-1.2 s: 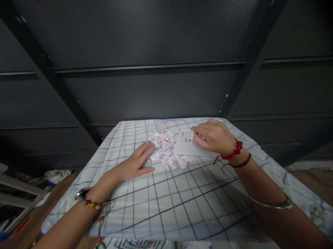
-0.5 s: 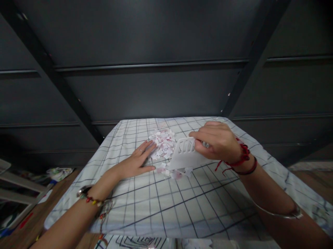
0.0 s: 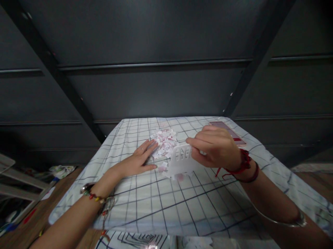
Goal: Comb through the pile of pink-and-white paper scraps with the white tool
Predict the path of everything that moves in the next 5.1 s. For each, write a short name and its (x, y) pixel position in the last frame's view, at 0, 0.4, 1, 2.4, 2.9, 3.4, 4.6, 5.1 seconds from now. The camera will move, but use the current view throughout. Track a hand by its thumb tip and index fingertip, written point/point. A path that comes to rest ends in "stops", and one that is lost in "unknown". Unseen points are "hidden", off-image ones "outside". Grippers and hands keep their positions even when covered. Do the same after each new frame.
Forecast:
white slotted plastic scraper: (184, 160) (188, 154) (179, 155) (185, 155) (184, 151) (184, 149) (180, 156) (181, 154)
right hand: (193, 146)/(193, 150) (194, 140)/(194, 146) (187, 144)/(187, 147) (192, 141)/(193, 146) (191, 138)/(191, 143) (192, 136)/(191, 141) (187, 145)/(186, 146) (187, 142)/(188, 145)

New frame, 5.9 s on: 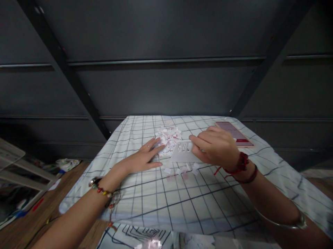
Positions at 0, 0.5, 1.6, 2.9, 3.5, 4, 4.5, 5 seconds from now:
left hand: (161, 166)/(166, 147) (161, 166)/(166, 148) (162, 169)/(169, 166) (161, 167)/(167, 161) (161, 167)/(167, 161) (161, 165)/(167, 158) (161, 167)/(167, 157) (160, 175)/(167, 149)

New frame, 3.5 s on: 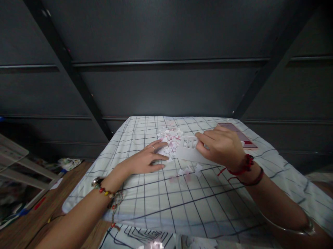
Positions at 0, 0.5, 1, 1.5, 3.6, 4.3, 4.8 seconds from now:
white slotted plastic scraper: (194, 151) (195, 155) (192, 154) (190, 154) (223, 152) (210, 156) (202, 156)
left hand: (164, 168)/(170, 162) (164, 166)/(170, 159) (164, 168)/(170, 158) (163, 176)/(170, 150) unknown
right hand: (202, 139)/(203, 146) (202, 140)/(203, 147) (201, 140)/(201, 146) (198, 144)/(199, 149) (224, 135)/(225, 140) (214, 138)/(213, 143) (208, 140)/(206, 145)

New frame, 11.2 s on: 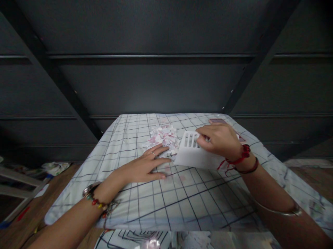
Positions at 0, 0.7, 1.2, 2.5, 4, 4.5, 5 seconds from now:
white slotted plastic scraper: (198, 151) (198, 152) (200, 147) (205, 147) (203, 150) (207, 155) (200, 147)
right hand: (201, 135)/(203, 141) (202, 135)/(201, 139) (205, 132)/(205, 137) (208, 131)/(211, 136) (206, 134)/(208, 139) (208, 136)/(209, 140) (205, 132)/(206, 136)

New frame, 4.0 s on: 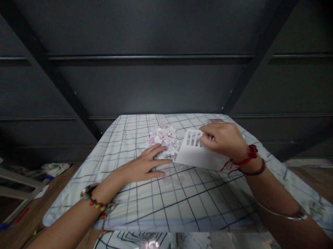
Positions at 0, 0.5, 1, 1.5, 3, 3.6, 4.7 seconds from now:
white slotted plastic scraper: (202, 151) (206, 156) (199, 147) (200, 152) (179, 158) (176, 190) (199, 153)
pile of pink-and-white paper scraps: (164, 140) (164, 140) (164, 139) (165, 140) (160, 139) (161, 154) (158, 153)
left hand: (164, 176)/(173, 163) (165, 174)/(173, 160) (165, 170)/(169, 155) unknown
right hand: (205, 134)/(206, 140) (207, 136)/(208, 140) (204, 133)/(204, 137) (203, 135)/(205, 141) (186, 146)/(187, 149) (185, 174)/(189, 178) (208, 142)/(206, 144)

